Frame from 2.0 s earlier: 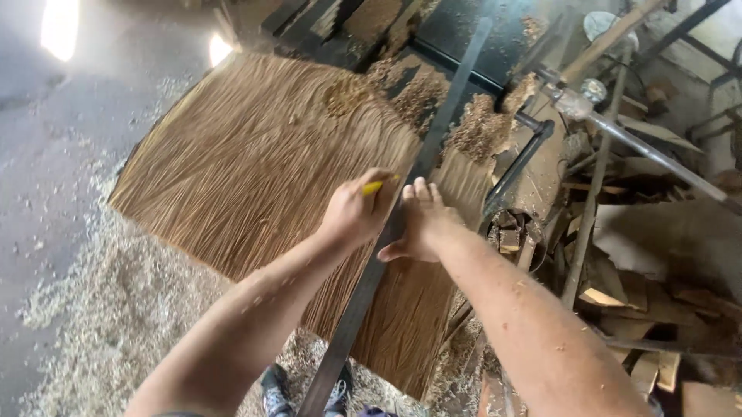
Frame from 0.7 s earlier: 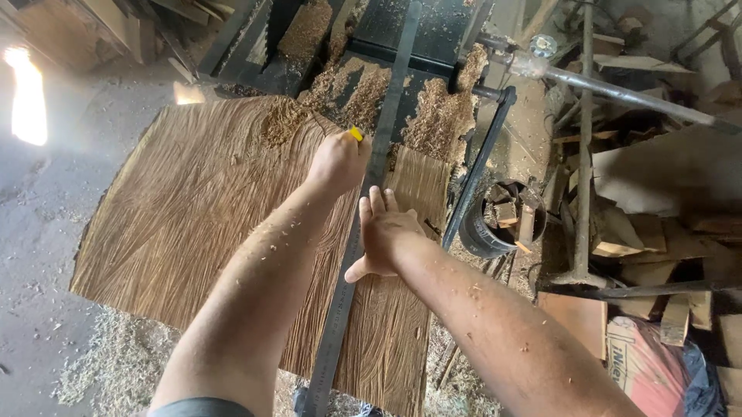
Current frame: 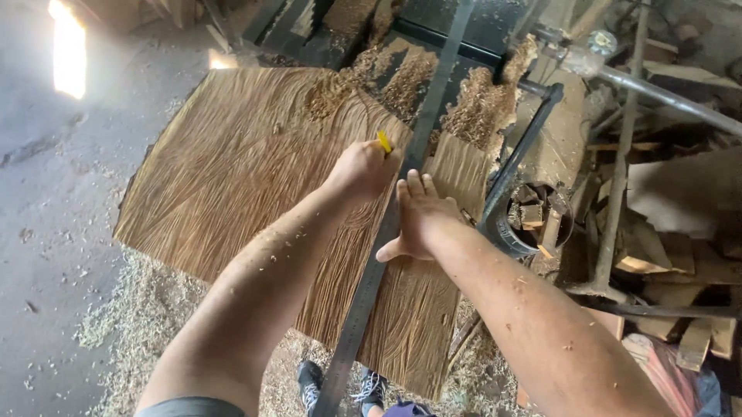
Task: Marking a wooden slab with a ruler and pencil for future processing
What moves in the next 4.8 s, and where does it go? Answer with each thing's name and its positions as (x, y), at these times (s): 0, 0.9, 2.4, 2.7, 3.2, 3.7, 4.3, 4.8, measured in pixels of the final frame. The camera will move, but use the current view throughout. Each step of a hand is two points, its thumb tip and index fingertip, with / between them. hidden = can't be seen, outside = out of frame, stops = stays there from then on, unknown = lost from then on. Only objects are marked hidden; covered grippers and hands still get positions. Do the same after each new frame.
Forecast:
long steel ruler: (401, 195) (390, 212) (382, 229) (380, 233) (378, 236) (376, 239) stops
yellow pencil: (385, 144) (357, 198) (335, 294) (328, 302) (317, 332) (314, 348) (316, 343) (323, 341)
left hand: (406, 160)/(389, 171) (367, 214)/(357, 237) (343, 298)/(332, 313) (336, 306)/(329, 321) (325, 334)/(321, 347) (323, 349)/(319, 356) (326, 345)/(319, 352) (326, 343)/(316, 359)

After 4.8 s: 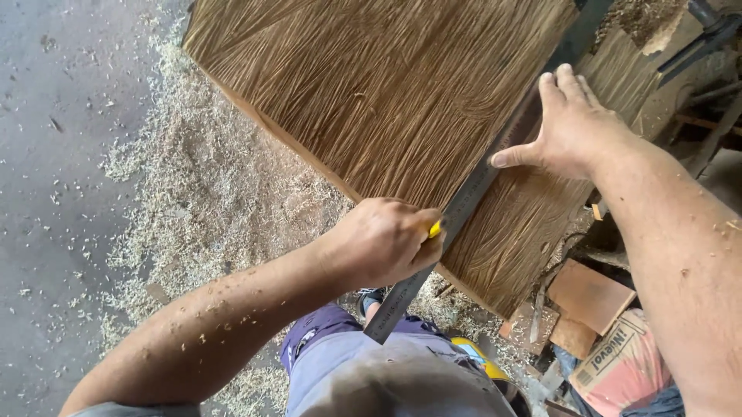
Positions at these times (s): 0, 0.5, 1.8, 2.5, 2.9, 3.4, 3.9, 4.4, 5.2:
long steel ruler: (510, 137) (514, 134) (515, 128) (526, 111) (528, 101) (548, 81) (535, 93) (534, 112) (518, 106)
yellow pencil: (435, 229) (423, 228) (455, 180) (502, 99) (539, 28) outside (540, 6) (407, 221) (338, 306)
left hand: (440, 232)/(421, 245) (438, 231)/(428, 235) (476, 187)/(460, 189) (522, 111)/(506, 110) (563, 44)/(539, 47) outside (566, 17)/(535, 38) (423, 221)/(422, 235) (366, 319)/(358, 334)
right hand: (491, 162)/(551, 70) (495, 164)/(557, 69) (494, 162)/(558, 67) (514, 165)/(551, 73) (490, 161)/(548, 73) (487, 155)/(550, 72) (491, 156)/(552, 69) (496, 167)/(564, 69) (491, 147)/(539, 82)

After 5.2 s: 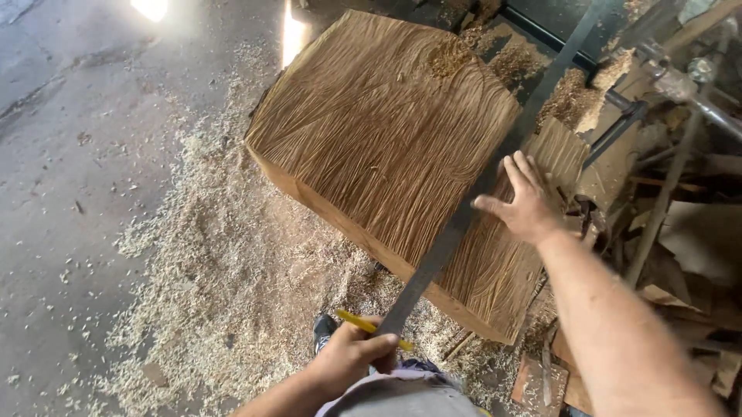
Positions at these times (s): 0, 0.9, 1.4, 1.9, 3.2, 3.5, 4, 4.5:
long steel ruler: (493, 169) (418, 176) (401, 172) (390, 141) (600, 197) (609, 209) (600, 195) (602, 191)
yellow pencil: (373, 329) (149, 303) (77, 256) (74, 188) (402, 87) (447, 105) (451, 102) (452, 99)
left hand: (398, 339)/(392, 352) (176, 291)/(189, 296) (124, 247)/(134, 244) (115, 188)/(124, 186) (412, 99)/(417, 74) (449, 109)/(462, 96) (456, 105)/(464, 94) (458, 102)/(464, 91)
right hand: (479, 198)/(505, 155) (494, 182)/(511, 162) (482, 183)/(507, 148) (416, 143)/(418, 111) (635, 260)/(644, 231) (676, 286)/(679, 257) (670, 280)/(667, 250) (666, 269)/(657, 242)

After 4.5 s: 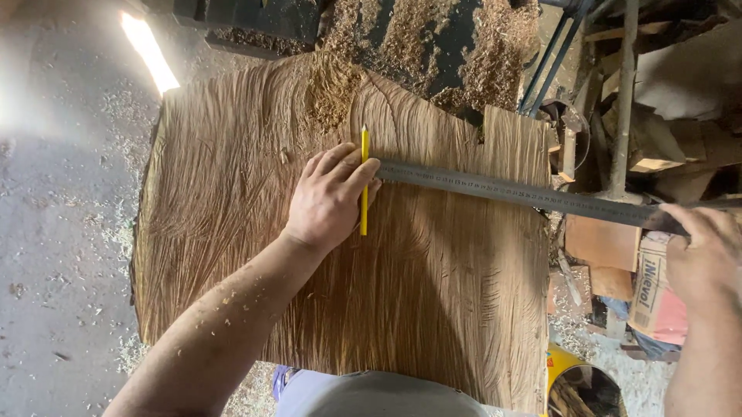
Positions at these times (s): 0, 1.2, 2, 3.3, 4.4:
long steel ruler: (591, 207) (561, 199) (517, 188) (529, 188) (526, 188)
yellow pencil: (364, 181) (358, 185) (308, 160) (317, 166) (325, 179)
left hand: (374, 181)/(374, 161) (372, 181)/(367, 168) (326, 153)/(331, 163) (337, 158)/(334, 170) (340, 166)/(339, 174)
right hand: (685, 238)/(665, 205) (499, 152)/(499, 129) (400, 135)/(420, 100) stops

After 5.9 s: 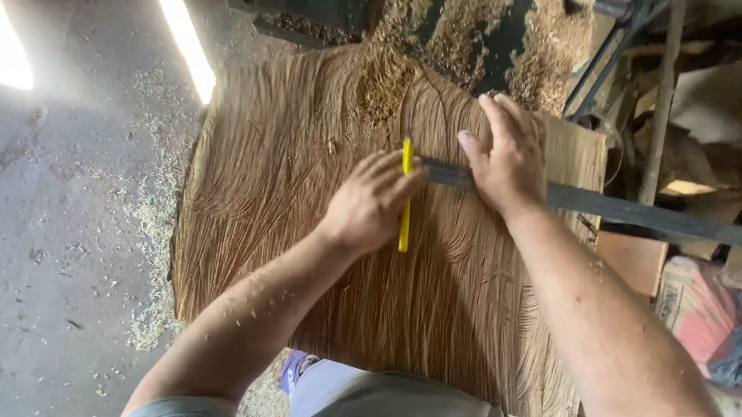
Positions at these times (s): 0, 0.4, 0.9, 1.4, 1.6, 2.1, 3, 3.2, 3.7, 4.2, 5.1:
long steel ruler: (591, 203) (643, 222) (619, 299) (605, 350) (605, 364) (598, 376) (600, 376) (602, 389) (542, 388) (540, 380) (545, 379)
yellow pencil: (406, 195) (406, 194) (396, 272) (376, 310) (367, 320) (383, 341) (381, 348) (383, 352) (338, 337) (320, 334) (354, 337)
left hand: (410, 182)/(424, 168) (416, 200)/(419, 179) (406, 266)/(413, 256) (393, 308)/(400, 294) (388, 319)/(395, 305) (394, 334)/(405, 325) (399, 342)/(403, 333) (398, 346)/(403, 336) (359, 330)/(367, 309) (347, 329)/(346, 327) (368, 335)/(363, 336)
right hand: (467, 130)/(485, 99) (614, 188)/(619, 178) (626, 269)/(642, 292) (632, 324)/(653, 367) (641, 340)/(663, 384) (625, 352)/(630, 381) (616, 347)/(621, 345) (575, 320)/(576, 308) (421, 289)/(429, 263) stops

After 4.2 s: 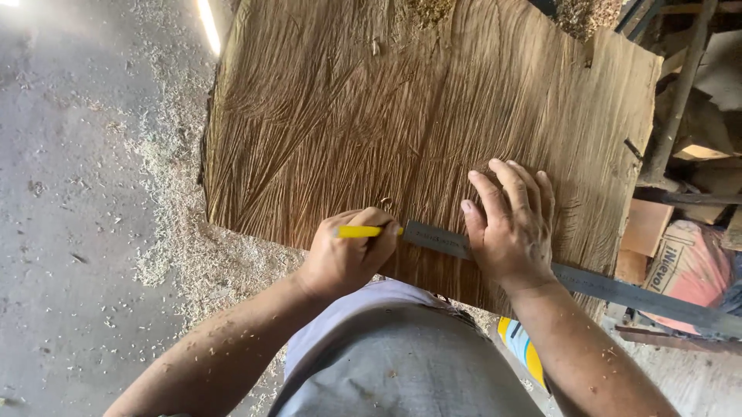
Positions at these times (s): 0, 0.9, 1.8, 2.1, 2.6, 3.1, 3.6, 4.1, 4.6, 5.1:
long steel ruler: (586, 281) (590, 282) (600, 288) (596, 285) (596, 291) (611, 292) (596, 320) (495, 357) (432, 221) (443, 155)
yellow pencil: (366, 232) (401, 235) (394, 235) (398, 228) (420, 262) (422, 263) (418, 316) outside outside (367, 385)
left hand: (395, 228)/(392, 226) (417, 233)/(411, 235) (419, 231)/(411, 230) (419, 231)/(410, 231) (426, 251)/(443, 241) (431, 251)/(443, 245) (437, 314)/(439, 287) outside/(321, 408) outside/(310, 410) (388, 371)/(369, 365)
right hand: (465, 199)/(473, 172) (467, 199)/(476, 172) (467, 201)/(477, 174) (467, 201)/(477, 172) (490, 203)/(494, 180) (675, 283)/(669, 276) (633, 291)/(633, 293) (414, 363)/(428, 356) (363, 331)/(357, 305) (447, 155)/(460, 94)

